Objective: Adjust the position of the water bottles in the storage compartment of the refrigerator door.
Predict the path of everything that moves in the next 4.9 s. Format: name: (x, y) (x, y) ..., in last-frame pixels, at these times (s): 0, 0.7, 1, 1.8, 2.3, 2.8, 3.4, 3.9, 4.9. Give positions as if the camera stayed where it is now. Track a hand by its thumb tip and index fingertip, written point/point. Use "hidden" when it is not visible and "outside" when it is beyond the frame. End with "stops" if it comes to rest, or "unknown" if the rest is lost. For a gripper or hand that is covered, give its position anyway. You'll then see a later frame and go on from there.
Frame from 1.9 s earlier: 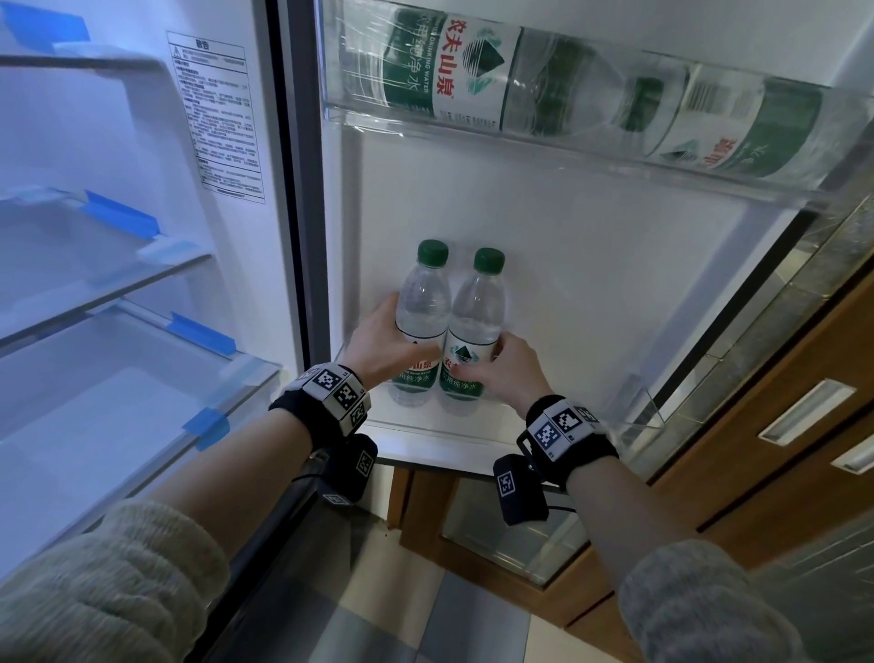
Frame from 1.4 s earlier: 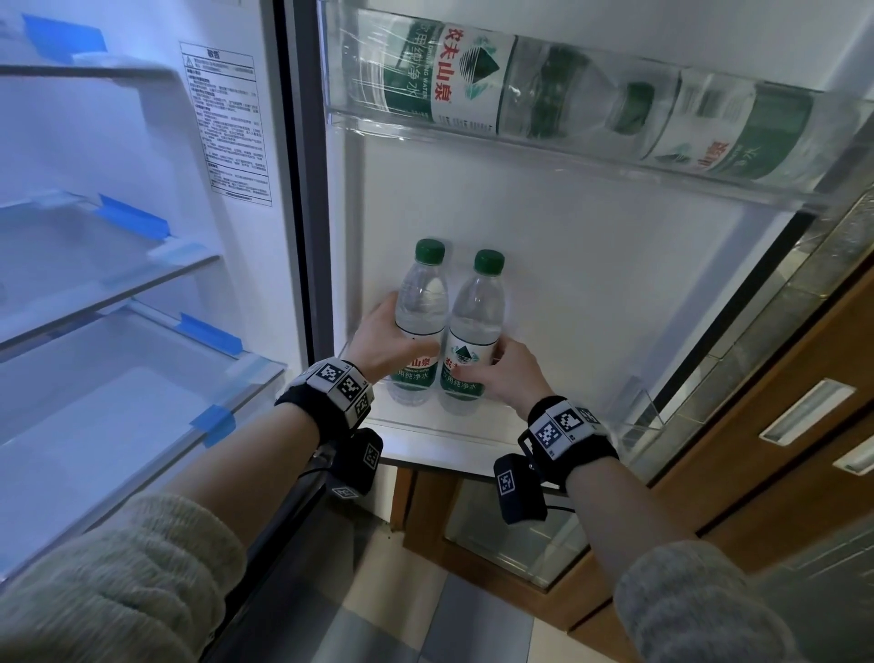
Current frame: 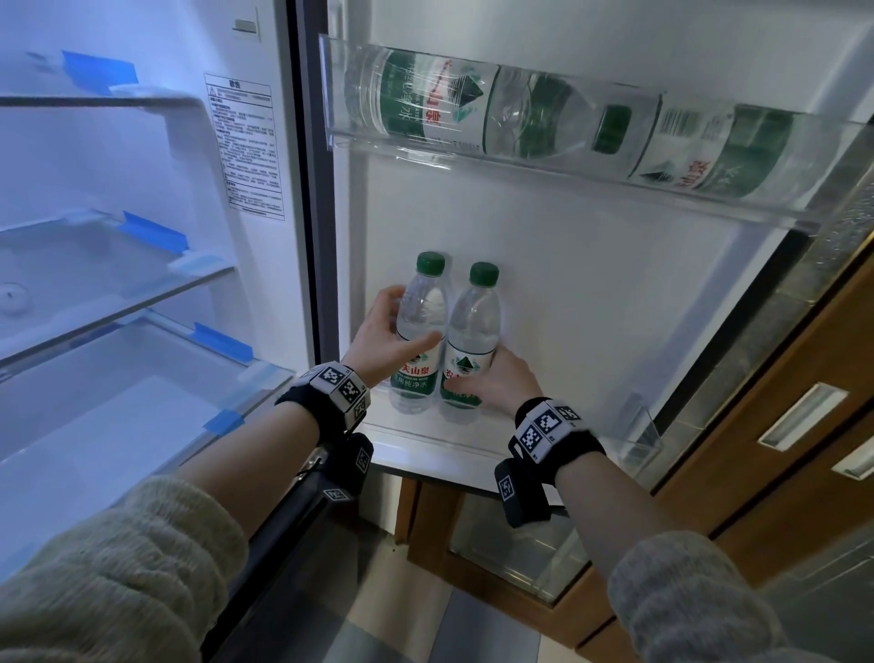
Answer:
green-capped water bottle: (457, 105) (457, 105) (457, 105) (457, 105) (468, 105) (460, 102) (521, 20) outside (538, 265)
left hand: (439, 335)/(413, 293) (409, 309)/(384, 308) (408, 299)/(402, 310) (443, 149)/(427, 184) (428, 48)/(421, 31) (403, 28)/(387, 26) (420, 26)/outside outside (550, 348)/(520, 318)
right hand: (439, 384)/(462, 354) (468, 353)/(488, 367) (484, 327)/(491, 339) (552, 35)/(536, 51) (477, 104)/(520, 125) (448, 127)/(482, 128) (524, 66)/outside outside (533, 324)/(540, 255)

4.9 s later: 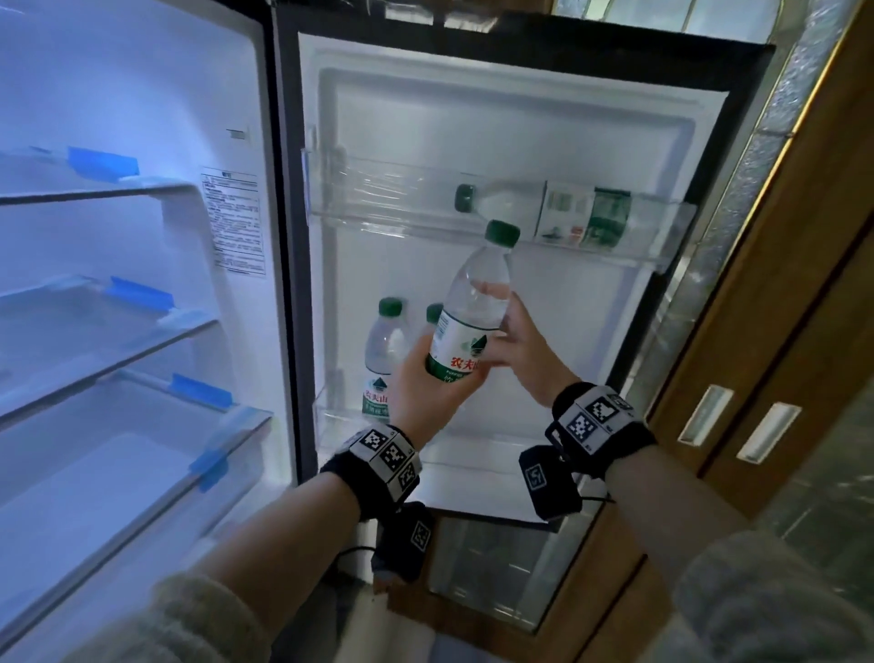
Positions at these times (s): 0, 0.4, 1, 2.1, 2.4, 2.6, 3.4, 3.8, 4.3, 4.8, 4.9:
green-capped water bottle: (472, 303) (490, 339) (470, 370) (476, 379) stops
green-capped water bottle: (560, 213) (560, 213) (560, 213) (560, 213) (560, 213) (560, 213) (530, 205) (531, 206) (532, 147) outside (544, 4)
left hand: (487, 366)/(463, 345) (505, 387)/(480, 365) (436, 377)/(439, 374) (427, 377)/(433, 378) (456, 309)/(465, 314) (477, 245)/(489, 248) (458, 165)/(444, 195) (459, 165)/(454, 189) (457, 168)/(448, 194) (513, 145)/(472, 105) (526, 133)/(482, 97)
right hand: (473, 348)/(476, 296) (469, 367)/(498, 320) (453, 385)/(484, 350) (474, 409)/(486, 409) (487, 336)/(490, 351) (476, 255)/(472, 276) (512, 225)/(529, 211) (532, 236)/(541, 224) (496, 170)/(530, 129) outside outside

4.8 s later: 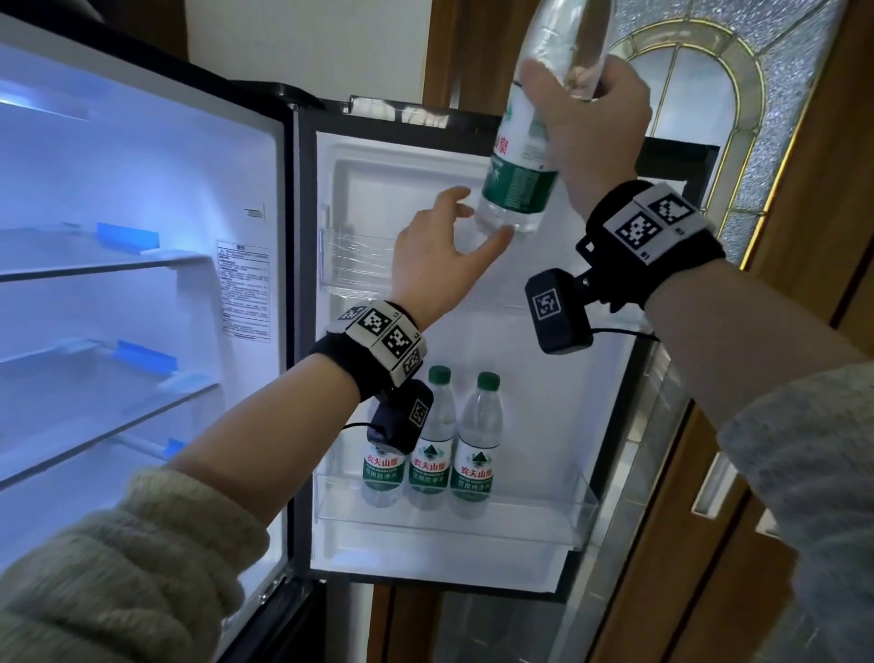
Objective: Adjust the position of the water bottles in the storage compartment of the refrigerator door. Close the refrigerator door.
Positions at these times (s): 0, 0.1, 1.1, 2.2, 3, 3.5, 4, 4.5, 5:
green-capped water bottle: (546, 102) (529, 117) (534, 389) (530, 452) (528, 453) (532, 488) (532, 488) (532, 488) hidden
refrigerator door: (485, 349) (485, 349) (485, 349) (485, 349) (485, 349) (498, 350) (513, 376) (478, 416) (500, 638)
left hand: (506, 226)/(468, 192) (518, 217)/(477, 186) (544, 445)/(506, 410) (479, 500)/(482, 484) (478, 507)/(486, 492) (489, 518)/(481, 511) (516, 573)/(503, 573) outside/(403, 649) outside
right hand: (524, 63)/(542, 83) (518, 68)/(526, 101) (501, 402)/(522, 359) (505, 457)/(519, 421) (506, 470)/(531, 442) (519, 501)/(547, 463) (521, 574)/(527, 568) outside outside

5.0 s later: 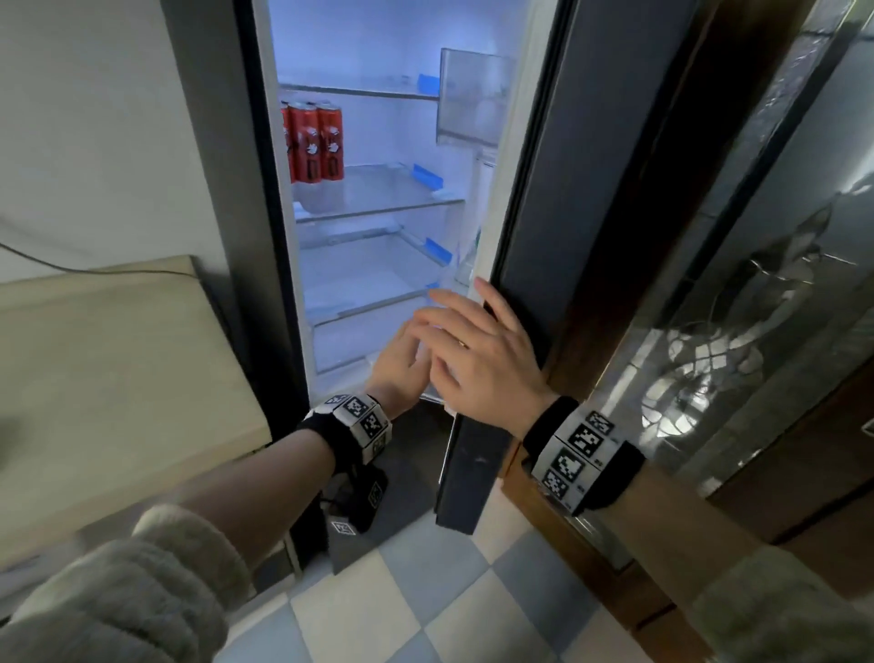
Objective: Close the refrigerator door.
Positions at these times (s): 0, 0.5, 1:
refrigerator door: (580, 205) (446, 164) (398, 141)
left hand: (433, 345)/(435, 335) (325, 309)/(319, 285) (312, 317)/(249, 261)
right hand: (440, 347)/(421, 332) (342, 301)/(343, 270) (267, 267)/(262, 233)

